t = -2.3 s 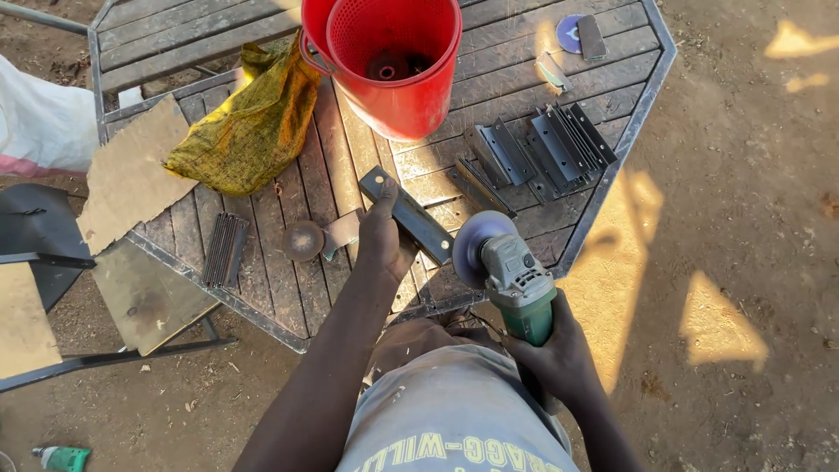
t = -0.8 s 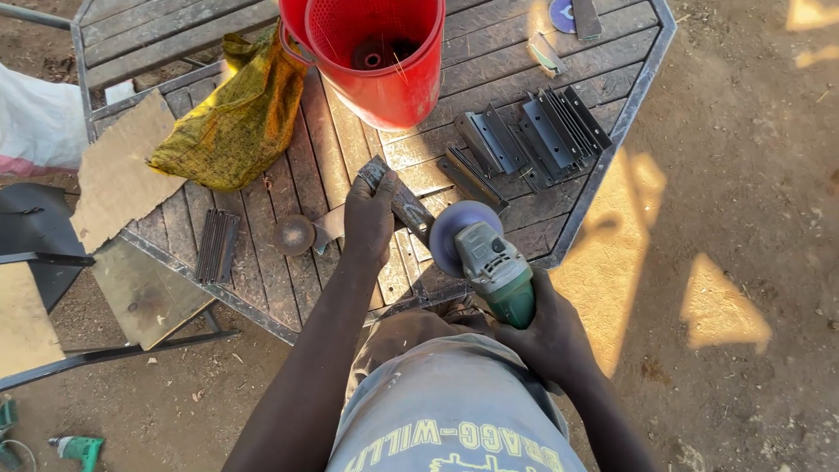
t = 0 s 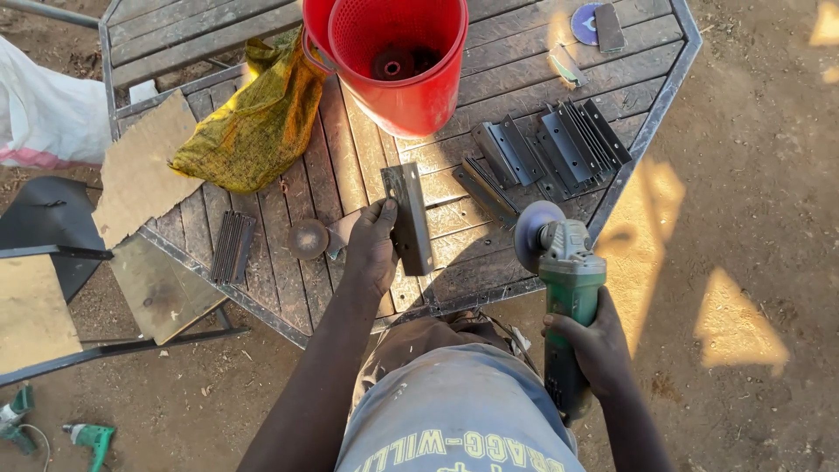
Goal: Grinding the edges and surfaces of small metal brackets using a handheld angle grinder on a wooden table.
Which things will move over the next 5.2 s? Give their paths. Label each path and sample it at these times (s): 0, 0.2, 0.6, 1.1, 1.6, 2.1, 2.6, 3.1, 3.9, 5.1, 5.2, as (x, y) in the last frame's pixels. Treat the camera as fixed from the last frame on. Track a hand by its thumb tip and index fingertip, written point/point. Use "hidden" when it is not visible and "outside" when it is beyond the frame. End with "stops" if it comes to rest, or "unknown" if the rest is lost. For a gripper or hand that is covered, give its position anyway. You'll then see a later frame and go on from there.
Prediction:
green angle grinder: (568, 296) (574, 297) (552, 283) (547, 281) (538, 287) (551, 292) (528, 288) (532, 290) (565, 288) (561, 272) (560, 274)
dark metal angle bracket with holes: (408, 219) (419, 225) (462, 248) (446, 259) (437, 263) (431, 253) (434, 278) (427, 259) (496, 212) (482, 210) (481, 207)
left hand: (392, 203)/(397, 204) (403, 203)/(411, 204) (453, 218)/(459, 241) (438, 221)/(448, 245) (433, 221)/(449, 239) (427, 259)/(440, 240) (442, 267)/(451, 255) (423, 253)/(433, 247) (489, 190)/(481, 194) (472, 187)/(470, 196) (468, 186)/(466, 196)
right hand: (543, 316)/(570, 297) (542, 317)/(570, 293) (522, 315)/(558, 287) (515, 318)/(549, 281) (510, 326)/(546, 285) (531, 328)/(555, 297) (510, 338)/(548, 296) (511, 333)/(546, 290) (585, 298)/(541, 288) (571, 287)/(532, 270) (567, 290)/(534, 271)

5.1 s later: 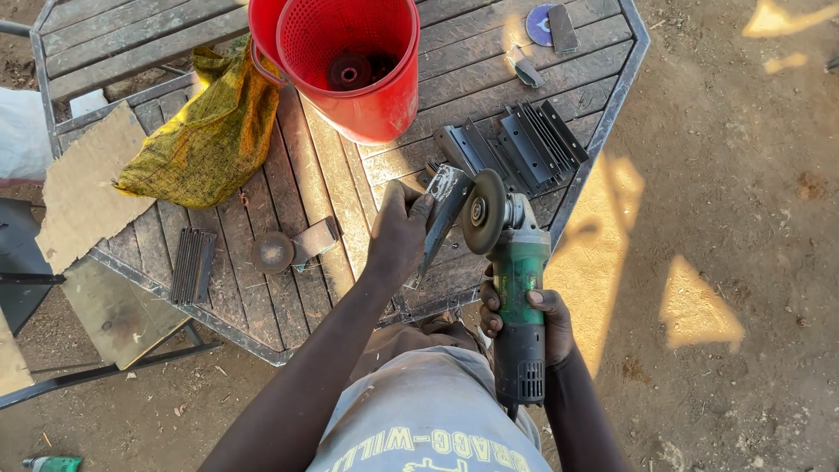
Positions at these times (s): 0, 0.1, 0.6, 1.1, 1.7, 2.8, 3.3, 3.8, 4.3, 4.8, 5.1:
green angle grinder: (516, 281) (516, 282) (517, 279) (528, 303) (522, 314) (515, 302) (504, 304) (498, 306) (498, 303) (507, 296) (493, 300)
dark metal angle bracket with holes: (438, 220) (437, 217) (424, 233) (423, 241) (401, 242) (360, 191) (386, 183) (377, 186) (362, 191) (332, 168) (360, 167)
left hand: (426, 198)/(425, 207) (423, 197)/(422, 207) (416, 212)/(416, 210) (412, 240)/(427, 230) (393, 240)/(407, 230) (338, 155)/(350, 156) (373, 152)/(368, 131) (371, 153)/(352, 121) (343, 143)/(346, 153) (294, 130)/(278, 115) (296, 133)/(306, 133)
right hand: (526, 295)/(489, 279) (522, 297)/(491, 279) (508, 304)/(501, 265) (529, 327)/(516, 301) (522, 339)/(510, 309) (514, 323)/(498, 302) (506, 326)/(483, 304) (505, 329)/(472, 301) (501, 324)/(474, 299) (503, 322)/(495, 291) (492, 328)/(485, 288)

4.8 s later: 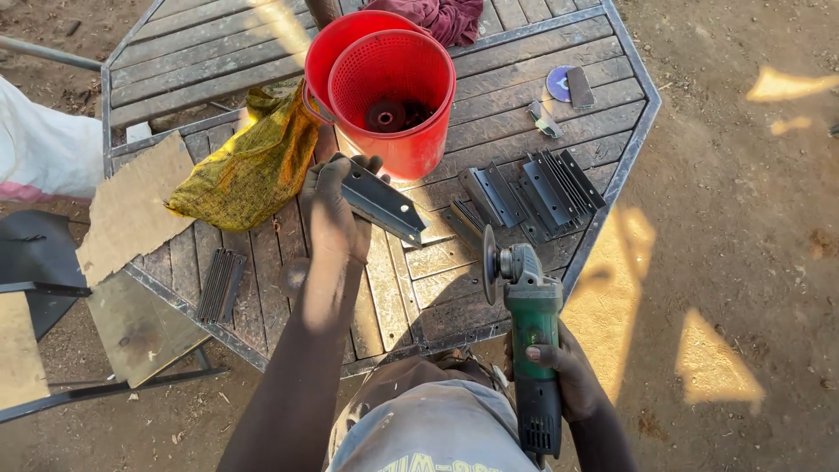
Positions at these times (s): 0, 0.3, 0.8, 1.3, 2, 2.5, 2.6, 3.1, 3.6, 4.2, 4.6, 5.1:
green angle grinder: (532, 330) (519, 334) (521, 329) (521, 333) (523, 343) (548, 333) (545, 333) (539, 323) (491, 298) (410, 299) (362, 305) (397, 319)
dark metal angle bracket with holes: (378, 202) (403, 202) (414, 225) (413, 233) (410, 214) (445, 225) (442, 217) (423, 214) (383, 239) (288, 240) (245, 250) (277, 340)
left hand: (349, 167)/(336, 153) (348, 169)/(356, 170) (369, 181)/(373, 183) (379, 185)/(381, 186) (359, 178)/(367, 179) (394, 179)/(398, 179) (388, 175)/(393, 175) (369, 175)/(374, 173) (354, 196)/(344, 202) (268, 202)/(258, 208) (234, 211)/(229, 215) (257, 304)/(273, 313)
right hand: (529, 355)/(520, 326) (519, 361)/(511, 321) (521, 356)/(511, 313) (523, 360)/(508, 323) (529, 365)/(504, 337) (561, 357)/(513, 326) (558, 358)/(512, 328) (536, 352)/(522, 318) (483, 341)/(509, 295) (398, 341)/(428, 305) (349, 344)/(382, 307) (377, 355)/(408, 332)

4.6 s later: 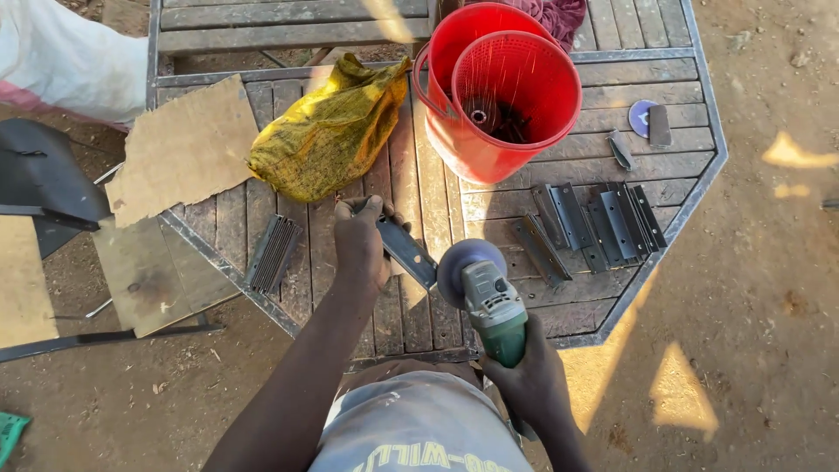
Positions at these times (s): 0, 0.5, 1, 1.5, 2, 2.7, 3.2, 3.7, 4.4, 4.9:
green angle grinder: (497, 323) (511, 336) (499, 321) (513, 333) (515, 335) (582, 373) (537, 333) (517, 318) (491, 321) (515, 339)
dark metal angle bracket with holes: (401, 249) (360, 327) (271, 309) (267, 245) (275, 244) (270, 244) (265, 243) (257, 233) (408, 299) (440, 300)
left hand: (377, 201)/(368, 202) (335, 285)/(345, 296) (274, 263)/(283, 284) (283, 211)/(265, 219) (293, 232)/(270, 235) (377, 256)/(370, 257) (255, 245)/(251, 247) (246, 236)/(238, 229) (406, 291)/(406, 301) (437, 289)/(430, 289)
right hand: (486, 361)/(514, 327) (491, 370)/(517, 350) (479, 356)/(510, 333) (484, 360)/(522, 349) (495, 359)/(517, 349) (556, 390)/(570, 383) (516, 353)/(542, 349) (494, 337)/(521, 334) (478, 355)/(504, 327) (493, 375)/(525, 335)

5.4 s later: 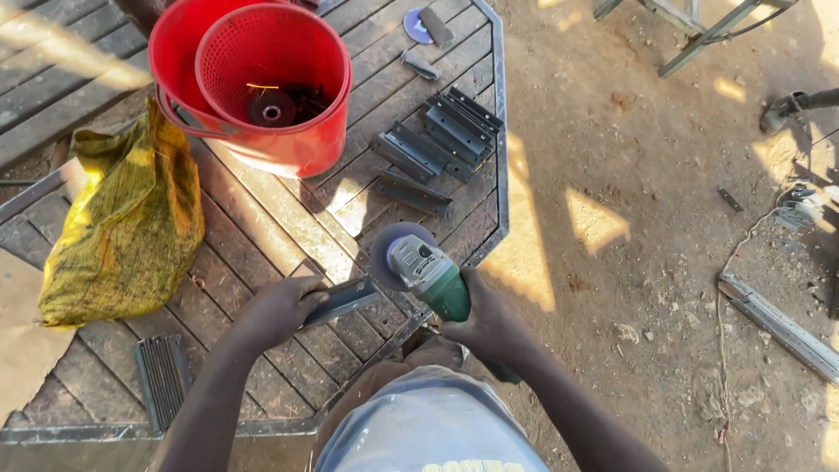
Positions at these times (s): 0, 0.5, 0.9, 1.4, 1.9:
green angle grinder: (437, 285) (439, 299) (411, 302) stops
dark metal angle bracket with holes: (333, 303) (287, 321) (228, 354) (121, 386) (139, 375)
left hand: (323, 297)/(331, 300) (283, 308)/(292, 310) (221, 348)/(227, 333) (114, 375)/(121, 372) (134, 376)/(142, 390)
right hand: (436, 329)/(451, 277) (439, 340)/(448, 293) (410, 344)/(423, 297) (411, 339)/(423, 310) (406, 332)/(420, 302)

